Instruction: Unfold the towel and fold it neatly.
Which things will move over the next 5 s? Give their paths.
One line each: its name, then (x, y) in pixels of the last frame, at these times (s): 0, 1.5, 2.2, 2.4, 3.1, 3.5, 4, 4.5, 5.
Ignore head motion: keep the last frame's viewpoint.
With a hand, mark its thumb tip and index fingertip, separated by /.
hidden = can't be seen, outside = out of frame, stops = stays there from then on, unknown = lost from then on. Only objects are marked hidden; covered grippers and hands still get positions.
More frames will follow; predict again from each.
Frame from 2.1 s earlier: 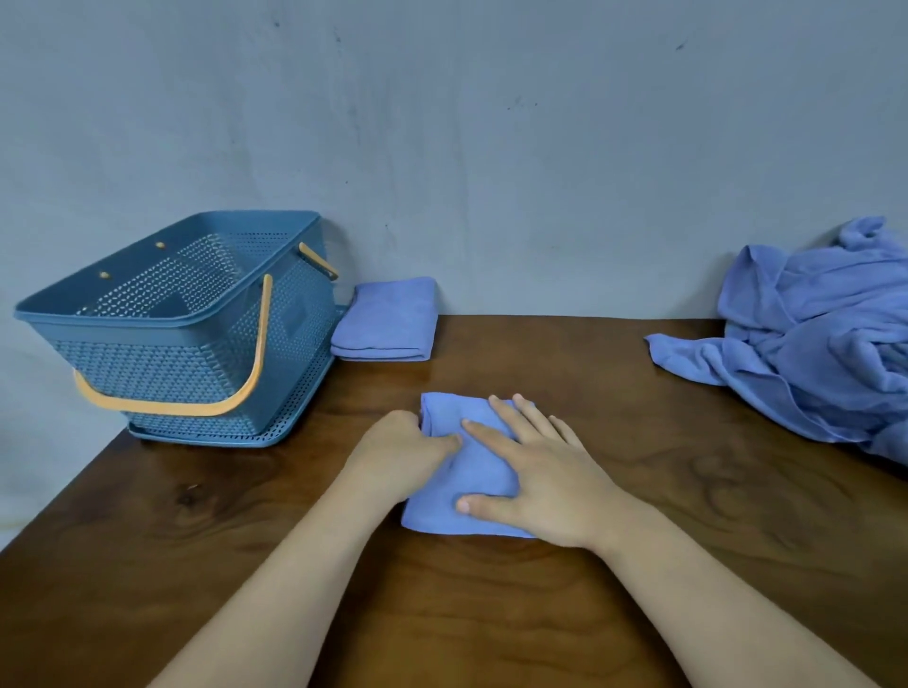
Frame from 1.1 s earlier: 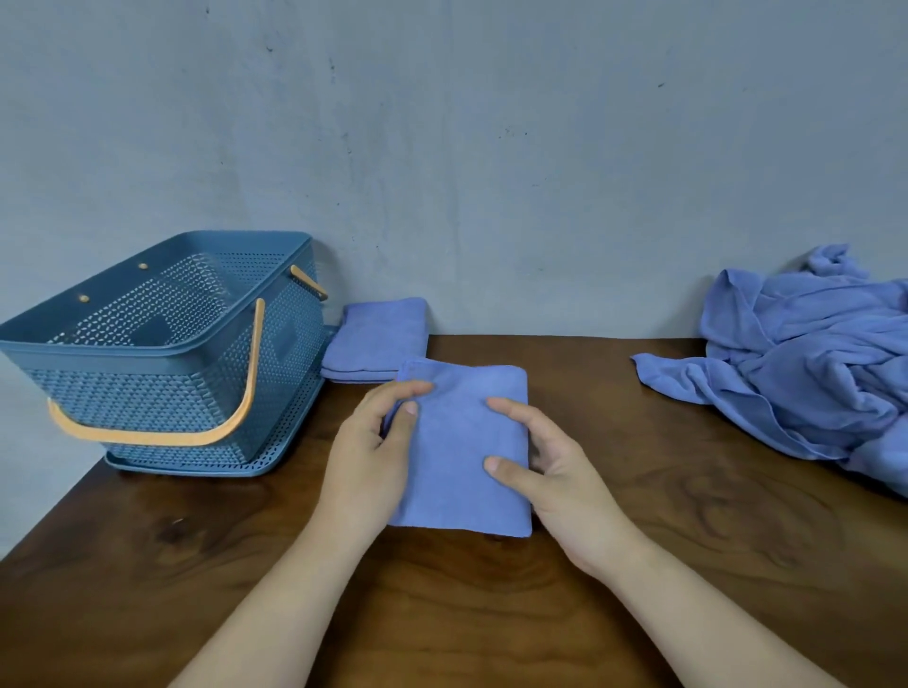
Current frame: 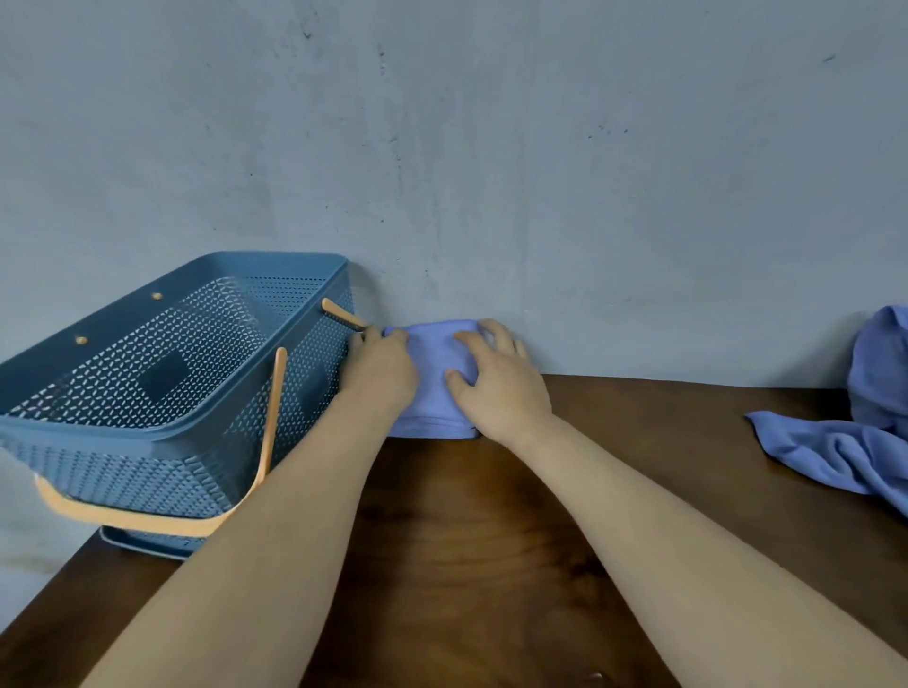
blue towel: hidden hidden outside outside (770, 675) (717, 664) (709, 617) (652, 632) (696, 666)
left hand: (391, 359)/(400, 333) (811, 541)/(803, 522) (802, 554)/(811, 542) (795, 546)/(799, 516) (612, 528)/(617, 517) (687, 645)/(670, 552) (550, 544)/(570, 578) (610, 546)/(599, 547) (641, 575)/(634, 611)
right hand: (453, 370)/(459, 335) outside outside outside (858, 485)/(816, 463) outside/(690, 553) (841, 497)/(816, 487) (713, 504)/(690, 468) (783, 580)/(796, 587)

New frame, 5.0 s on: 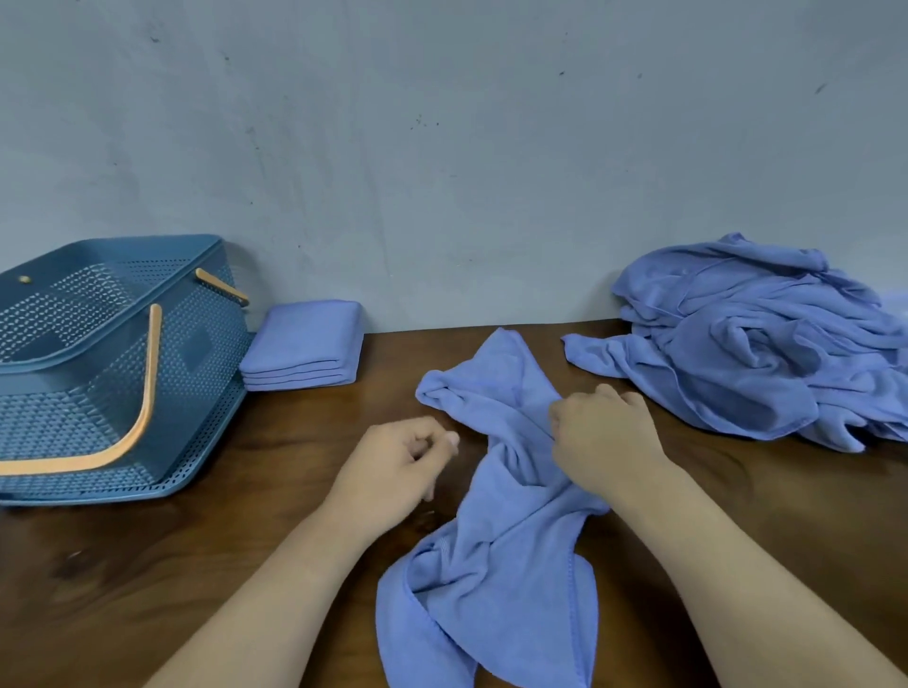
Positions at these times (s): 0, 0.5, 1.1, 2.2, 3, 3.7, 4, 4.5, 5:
blue towel: (508, 504) (507, 498) (506, 494) (504, 483) (505, 486) (499, 495) (488, 507) (493, 494) (485, 480)
left hand: (453, 436)/(449, 461) (476, 385)/(471, 385) (418, 395)/(402, 379) (417, 391)/(409, 364) (467, 494)/(485, 481) (338, 539)/(349, 561) (335, 496)/(359, 506) (427, 373)/(402, 343) (437, 356)/(408, 329)
right hand: (562, 435)/(564, 435) (532, 421)/(517, 394) (533, 411)/(523, 388) (530, 413)/(519, 390) (509, 442)/(500, 409) (524, 472)/(504, 452) (528, 451)/(514, 450) (531, 370)/(533, 343) (512, 351)/(523, 325)

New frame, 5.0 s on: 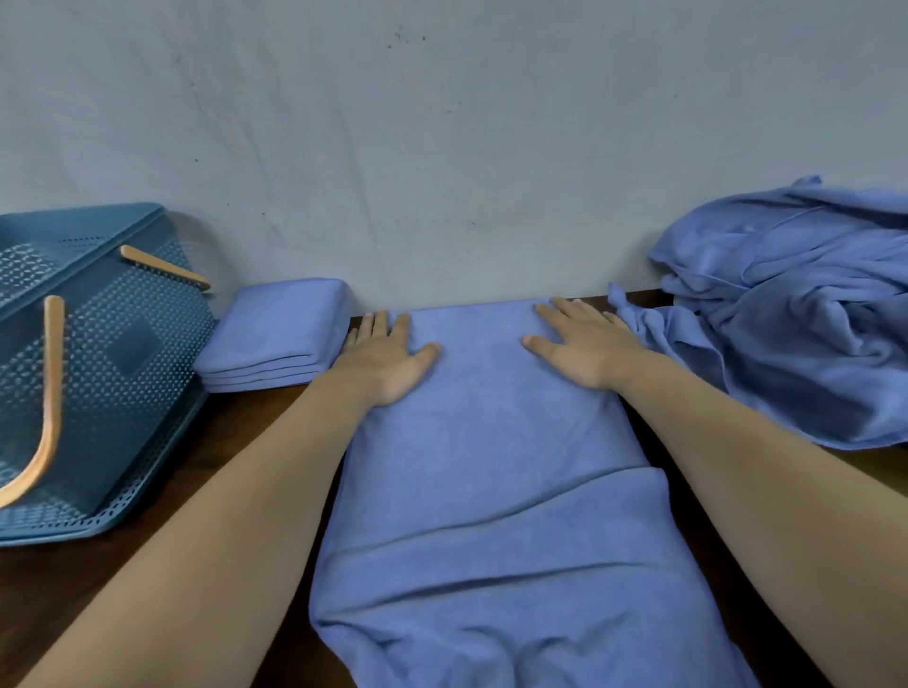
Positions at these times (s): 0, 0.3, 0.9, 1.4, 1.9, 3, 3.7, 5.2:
blue towel: (497, 489) (502, 499) (515, 584) (519, 679) (516, 681) (517, 635) outside (533, 680)
left hand: (437, 343)/(402, 310) (410, 326)/(397, 315) (348, 640)/(394, 618) outside outside outside/(349, 637) outside (277, 626)/(273, 576)
right hand: (527, 335)/(540, 301) (565, 314)/(557, 306) (666, 520)/(652, 516) outside outside outside outside (746, 554)/(723, 516)

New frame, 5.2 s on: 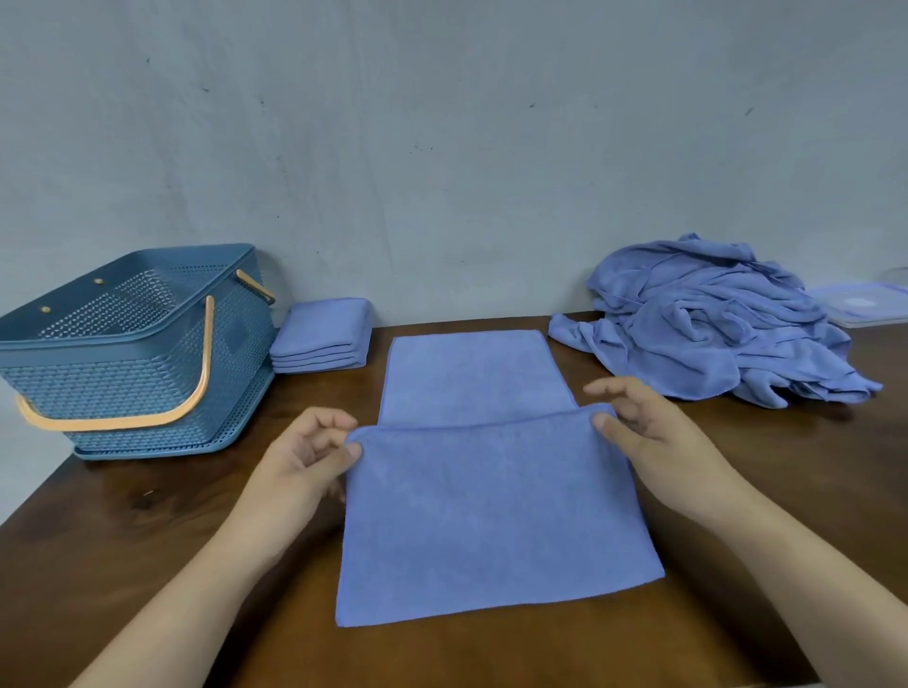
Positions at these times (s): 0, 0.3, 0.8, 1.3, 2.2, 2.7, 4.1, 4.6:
blue towel: (490, 482) (479, 427) (476, 435) (482, 499) (484, 487) stops
left hand: (362, 447)/(355, 432) (378, 341)/(375, 327) (405, 369)/(397, 349) (395, 443)/(388, 415) (374, 385)/(380, 386) (377, 433)/(375, 431) (370, 401)/(388, 393) (379, 394)/(384, 374)
right hand: (594, 416)/(584, 399) (560, 327)/(557, 316) (527, 369)/(527, 350) (538, 428)/(536, 404) (542, 397)/(525, 386) (558, 415)/(557, 408) (546, 384)/(527, 379) (541, 377)/(525, 367)

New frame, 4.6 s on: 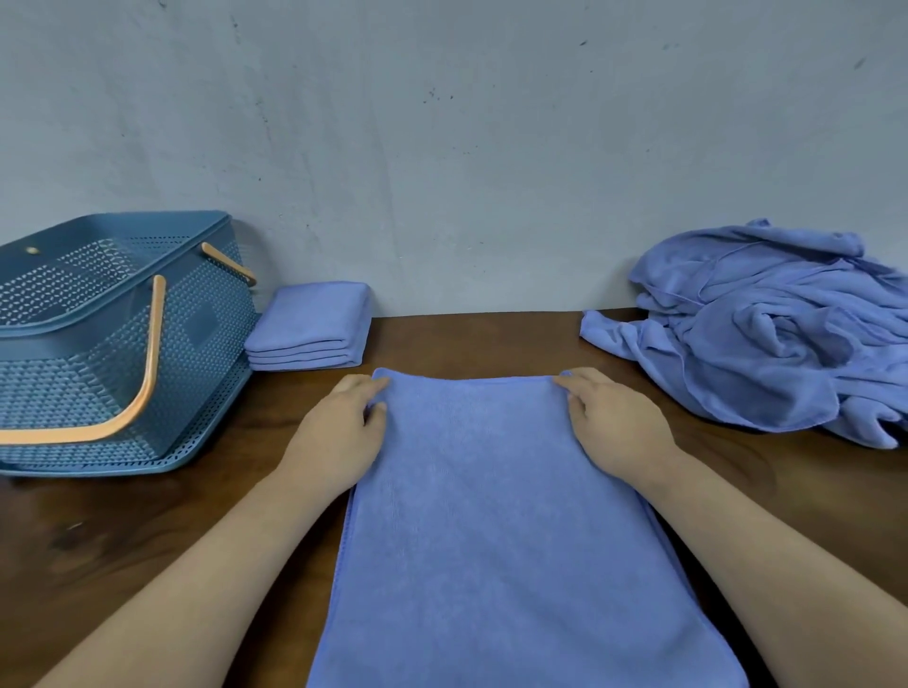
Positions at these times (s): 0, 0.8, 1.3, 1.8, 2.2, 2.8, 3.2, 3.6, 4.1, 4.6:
blue towel: (499, 525) (500, 517) (493, 510) (492, 509) (486, 503) stops
left hand: (375, 403)/(383, 377) (366, 395)/(383, 373) (366, 389)/(385, 371) (379, 397)/(387, 373) (469, 468)/(462, 406) (435, 415)/(422, 374) (443, 484)/(443, 440) (448, 513)/(435, 441) (464, 587)/(442, 478) (421, 415)/(428, 388)
right hand: (577, 391)/(555, 376) (570, 383)/(558, 368) (586, 387)/(569, 384) (588, 382)/(566, 359) (516, 450)/(497, 399) (517, 429)/(506, 376) (493, 503)/(487, 438) (511, 544)/(511, 458) (544, 627)/(550, 501) (446, 483)/(456, 423)

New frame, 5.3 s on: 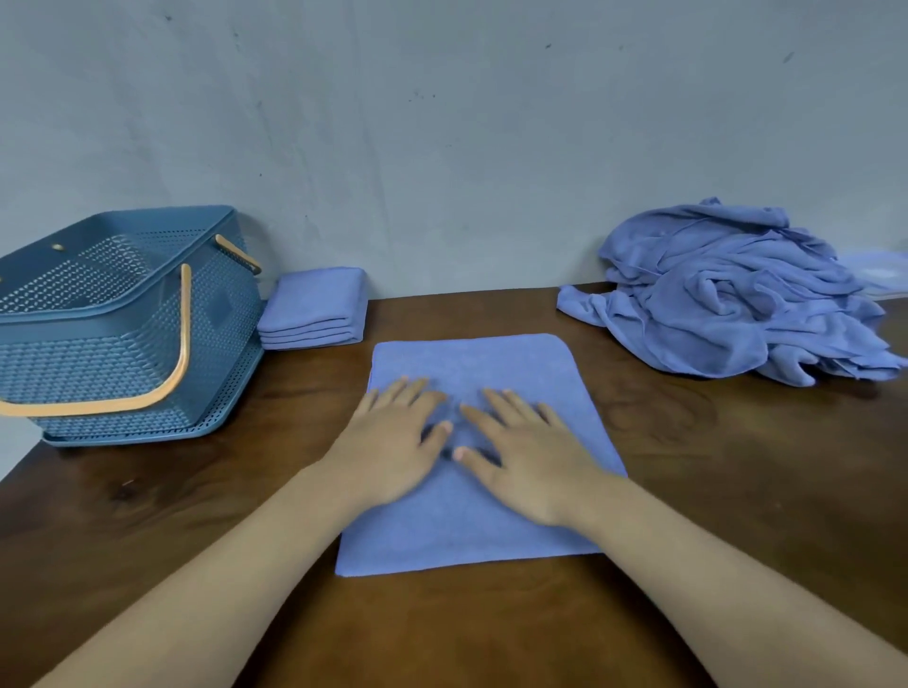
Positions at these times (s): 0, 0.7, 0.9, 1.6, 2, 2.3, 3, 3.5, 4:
blue towel: (475, 447) (475, 447) (475, 447) (484, 444) (489, 441) (490, 448) (490, 390) (478, 391) (483, 411)
left hand: (445, 422)/(445, 389) (484, 530)/(482, 459) (503, 572)/(492, 532) (505, 544)/(492, 554) (461, 558)/(461, 549) (377, 578)/(387, 567) (362, 344)/(366, 334) (392, 348)/(387, 334) (389, 365)/(401, 357)
right hand: (460, 451)/(466, 400) (528, 529)/(521, 448) (532, 549)/(514, 476) (530, 566)/(529, 556) (573, 549)/(560, 533) (643, 548)/(619, 525) (602, 324)/(587, 315) (552, 340)/(554, 317) (561, 363)/(550, 355)

